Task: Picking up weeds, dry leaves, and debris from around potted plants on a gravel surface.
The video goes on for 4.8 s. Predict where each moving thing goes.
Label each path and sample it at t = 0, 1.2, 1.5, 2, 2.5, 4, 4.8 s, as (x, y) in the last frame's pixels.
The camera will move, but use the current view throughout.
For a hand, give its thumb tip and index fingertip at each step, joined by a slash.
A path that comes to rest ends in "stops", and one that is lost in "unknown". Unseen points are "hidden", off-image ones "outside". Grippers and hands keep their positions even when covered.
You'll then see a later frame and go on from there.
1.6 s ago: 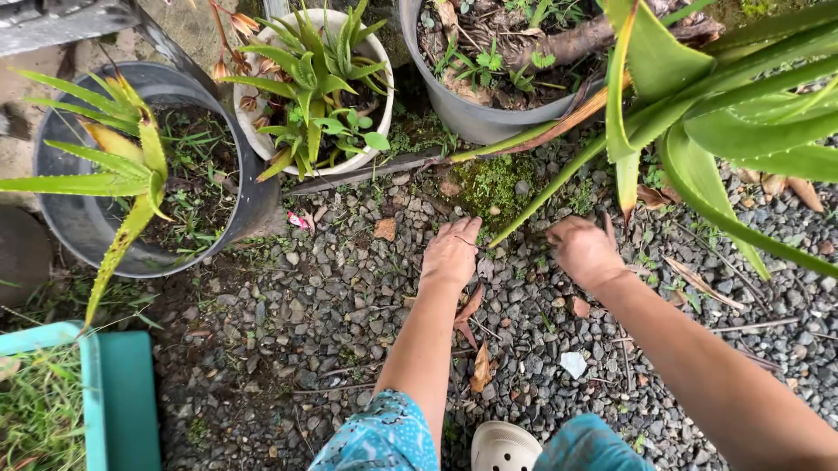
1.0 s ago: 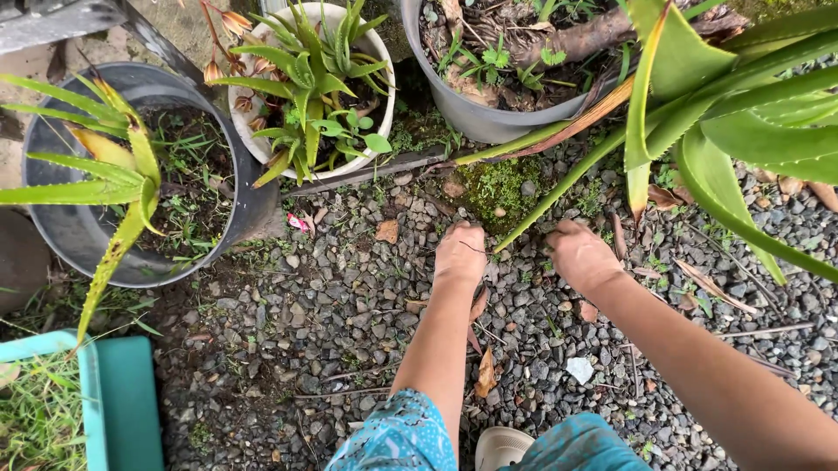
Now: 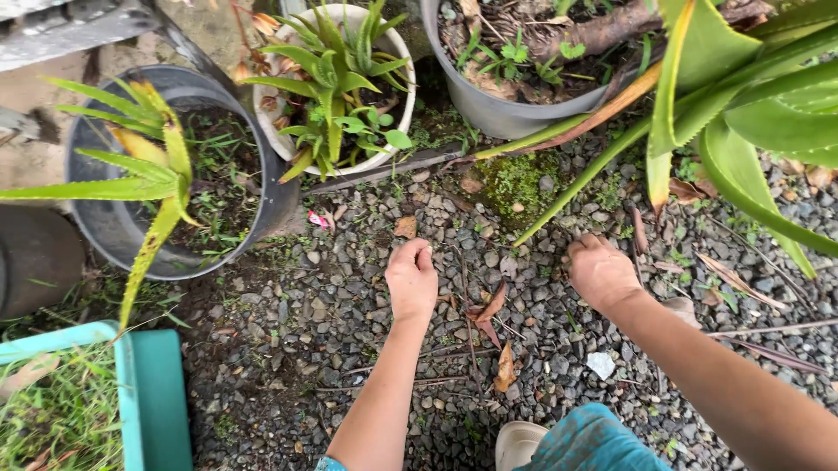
round-leaved green weed: (373, 128) (373, 128) (373, 128) (373, 128) (379, 126) (333, 271) hidden
small clump of weeds: (570, 259) outside hidden hidden hidden hidden hidden
left hand: (426, 251)/(427, 246) outside outside (142, 424)/(133, 437) (394, 351)/(361, 292) (343, 376)/(315, 326) (337, 384)/(300, 333)
right hand: (570, 270)/(575, 262) outside outside (439, 373)/(442, 368) (365, 136)/(365, 120) (320, 282)/(301, 302) (421, 277)/(419, 280)

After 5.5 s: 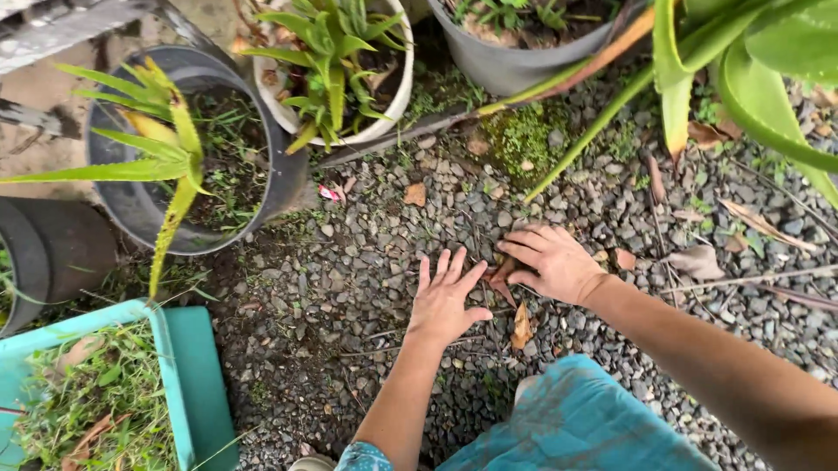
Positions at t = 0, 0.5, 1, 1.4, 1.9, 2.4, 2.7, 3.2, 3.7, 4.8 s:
left hand: (494, 316)/(484, 263) (530, 277)/(543, 270) (548, 294)/(525, 234) (545, 294)/(526, 234) (545, 293)/(526, 233) (549, 293)/(532, 235) (548, 294)/(532, 235) (539, 298)/(527, 239) (539, 306)/(529, 243) (533, 311)/(526, 249)
right hand: (505, 281)/(501, 245) (626, 253)/(619, 240) (750, 168)/(743, 180) (809, 141)/(821, 130) outside outside outside (800, 130)/(803, 121) (794, 138)/(798, 134) (785, 132)/(774, 130)

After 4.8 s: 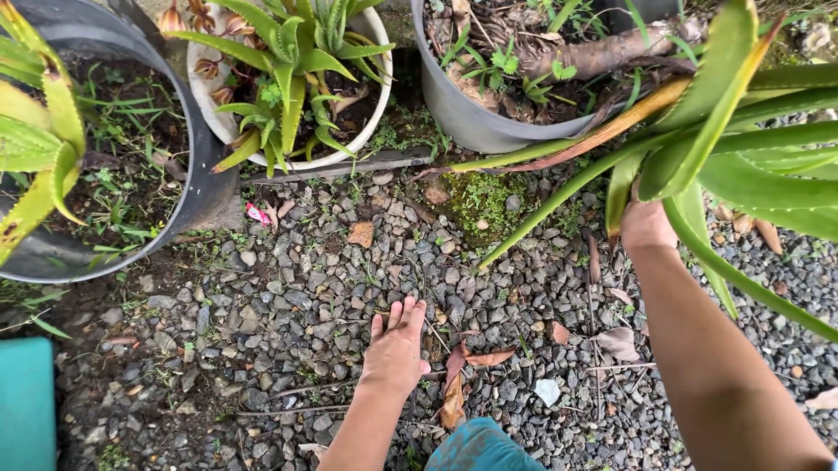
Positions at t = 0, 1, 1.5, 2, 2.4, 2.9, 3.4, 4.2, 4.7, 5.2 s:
reddish-brown dry leaf: (487, 358) (487, 358) (487, 358) (487, 358) (487, 358) (487, 358) (487, 358) (487, 358) (446, 343) hidden
handful of green weeds and debris: hidden (631, 223) (572, 216) (565, 222) (621, 238) (586, 235) (580, 246) (584, 297) (466, 331) (430, 361)
long thin twig: (623, 366) (623, 366) (623, 366) (623, 366) (623, 366) (623, 366) (623, 366) (623, 366) (623, 366) (432, 403)
right hand: (640, 214)/(632, 210) (635, 232)/(636, 217) (567, 227)/(577, 206) (578, 242)/(575, 224) (583, 244)/(585, 229) (577, 244)/(585, 233) (575, 255)/(579, 246) (554, 324)/(583, 290) (464, 348)/(458, 320) (438, 383)/(431, 360)

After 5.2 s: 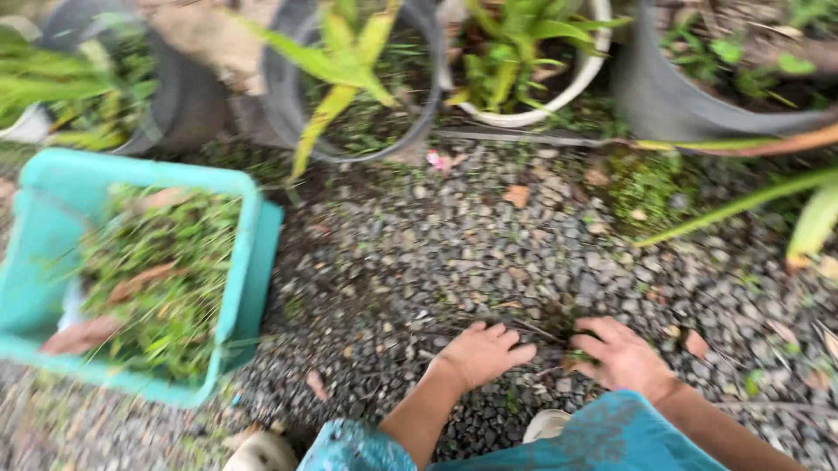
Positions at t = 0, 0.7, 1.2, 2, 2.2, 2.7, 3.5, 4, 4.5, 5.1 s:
teal plastic tub: (131, 272) (131, 272) (131, 272) (55, 334) outside outside stops
handful of green weeds and debris: (571, 343) (311, 299) outside hidden hidden hidden hidden hidden hidden hidden
long thin twig: (638, 442) (52, 440) outside hidden hidden hidden hidden hidden hidden hidden
left hand: (489, 359)/(527, 353) outside/(55, 322) outside outside outside outside (91, 375)/(115, 355) (155, 360)/(166, 343) (147, 392)/(147, 316) (165, 376)/(164, 296)
right hand: (574, 367)/(572, 343) (314, 326)/(313, 305) outside (51, 367)/(72, 317) outside/(2, 381) (203, 380)/(211, 365) (313, 275)/(322, 260) (312, 279)/(321, 276) (287, 262)/(298, 240) (289, 248)/(293, 243)

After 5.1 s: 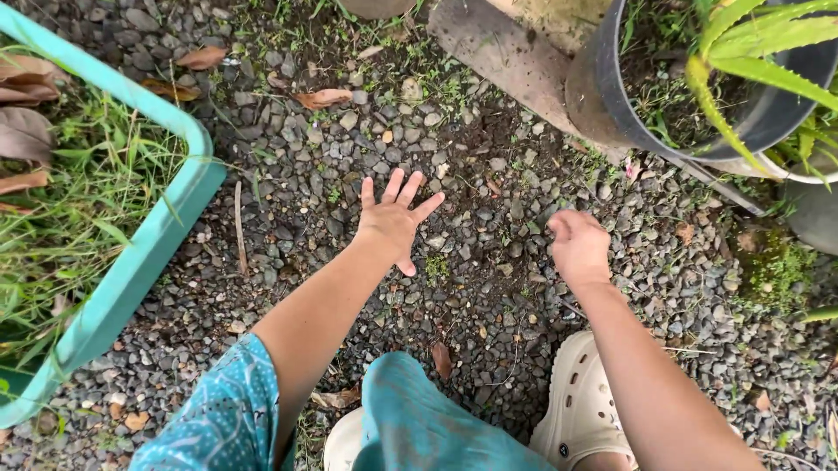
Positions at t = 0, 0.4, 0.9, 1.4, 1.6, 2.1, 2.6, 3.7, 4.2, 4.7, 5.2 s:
right hand: (553, 223)/(553, 220) (532, 225)/(535, 221) (519, 189)/(527, 174) (542, 200)/(546, 199) (533, 197)/(538, 191) (545, 210)/(545, 210) (583, 179)/(587, 178) (591, 170)/(589, 171) (553, 166)/(564, 157) (562, 189)/(570, 179) (538, 188)/(548, 175)

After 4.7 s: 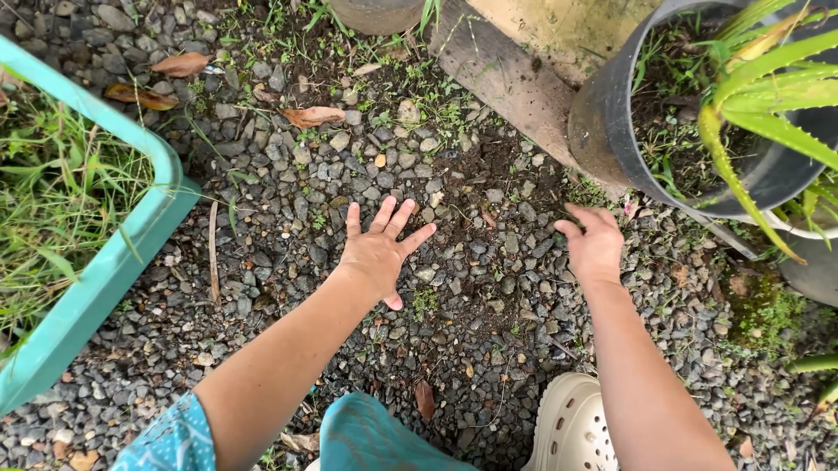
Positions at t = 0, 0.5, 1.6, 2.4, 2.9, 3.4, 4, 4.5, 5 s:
small green weed sprigs: hidden (550, 213) (519, 201) (382, 184) (285, 171) (338, 224) (397, 283) (410, 281) (400, 278)
right hand: (558, 221)/(566, 212) (534, 219)/(545, 207) (512, 197)/(516, 196) (307, 223)/(303, 210) (280, 183)/(284, 176) (289, 176)/(295, 175) (405, 291)/(395, 273) (406, 285)/(404, 277) (397, 289)/(399, 274)

